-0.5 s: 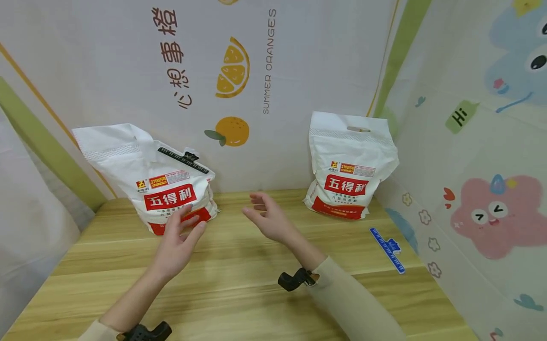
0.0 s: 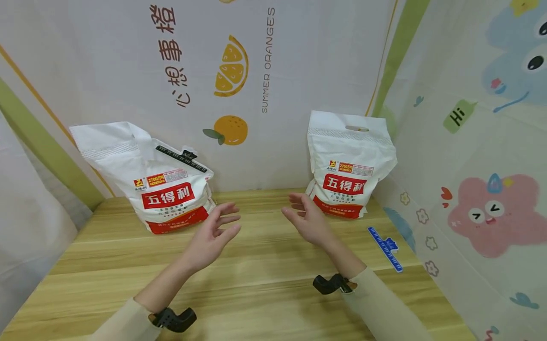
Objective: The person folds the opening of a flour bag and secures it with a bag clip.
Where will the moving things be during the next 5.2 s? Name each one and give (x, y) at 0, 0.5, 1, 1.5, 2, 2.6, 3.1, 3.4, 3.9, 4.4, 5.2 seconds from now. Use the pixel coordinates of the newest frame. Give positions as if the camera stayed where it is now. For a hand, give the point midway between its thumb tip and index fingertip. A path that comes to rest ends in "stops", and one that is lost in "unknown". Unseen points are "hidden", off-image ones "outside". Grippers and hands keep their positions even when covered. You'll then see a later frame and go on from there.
white flour bag with red label: (347, 166) (347, 166) (347, 166) (347, 166) (346, 168) (342, 172) (336, 173) (331, 175) (319, 179) (305, 183) (287, 189)
left hand: (234, 215) (279, 197) (306, 180) (321, 174) (327, 177) (324, 184) (316, 187) (310, 189) (297, 196) (283, 201) (264, 209)
right hand: (281, 203) (342, 190) (371, 184) (360, 182) (354, 183) (350, 187) (344, 191) (339, 193) (329, 197) (318, 199) (301, 207)

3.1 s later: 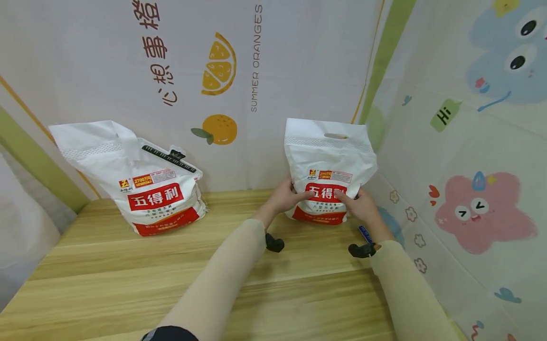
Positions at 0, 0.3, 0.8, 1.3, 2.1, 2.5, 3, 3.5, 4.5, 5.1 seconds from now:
white flour bag with red label: (327, 172) (321, 175) (309, 178) (296, 182) (277, 189) (265, 193) (254, 196) (246, 196) (238, 199) (237, 200)
left hand: (307, 186) (300, 189) (288, 196) (274, 201) (254, 209) (242, 215) (228, 218) (221, 220) (212, 224) (212, 225)
right hand: (334, 190) (330, 192) (320, 196) (309, 198) (292, 206) (283, 211) (272, 214) (265, 215) (257, 217) (257, 218)

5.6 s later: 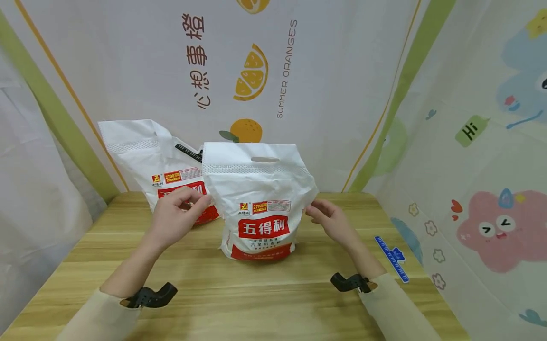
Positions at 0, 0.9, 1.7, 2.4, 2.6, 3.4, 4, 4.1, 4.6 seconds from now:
left hand: (205, 203) (284, 149) (281, 153) (285, 161) (281, 169) (278, 171) stops
right hand: (302, 206) (303, 193) (298, 196) (306, 201) (302, 200) (297, 198) (296, 195) stops

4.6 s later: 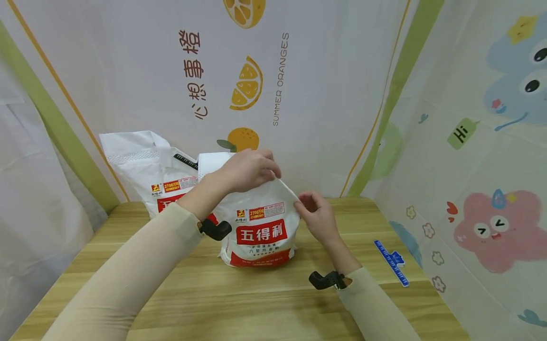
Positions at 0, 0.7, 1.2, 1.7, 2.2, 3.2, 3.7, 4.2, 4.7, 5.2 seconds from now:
right hand: (290, 201) (280, 188) (277, 186) (279, 195) (282, 198) (292, 206) stops

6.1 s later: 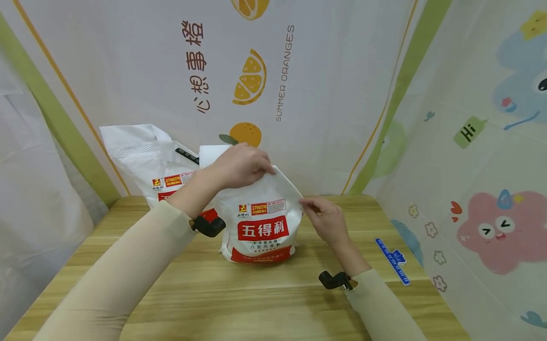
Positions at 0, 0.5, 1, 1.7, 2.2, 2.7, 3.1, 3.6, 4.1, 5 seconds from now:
blue bag clip: (394, 260) (394, 260) (394, 260) (394, 260) (394, 260) (392, 260) (392, 262) (387, 262) (382, 264) (377, 229)
right hand: (298, 205) (300, 208) (295, 203) (337, 212) (381, 234) (393, 254) (394, 258) (389, 259) (383, 259) (381, 231)

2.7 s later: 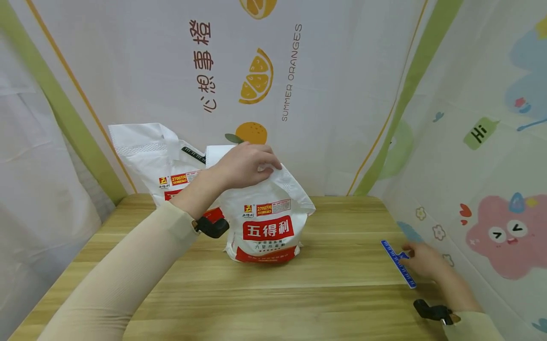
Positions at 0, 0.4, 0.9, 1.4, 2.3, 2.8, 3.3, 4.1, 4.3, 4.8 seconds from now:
blue bag clip: (399, 262) (399, 264) (393, 264) (388, 266) (384, 230) (386, 220) (384, 217) (378, 200) (375, 197) (356, 184)
right hand: (399, 256) (400, 260) (395, 261) (389, 261) (387, 232) (389, 221) (389, 217) (384, 196) (379, 190) (361, 178)

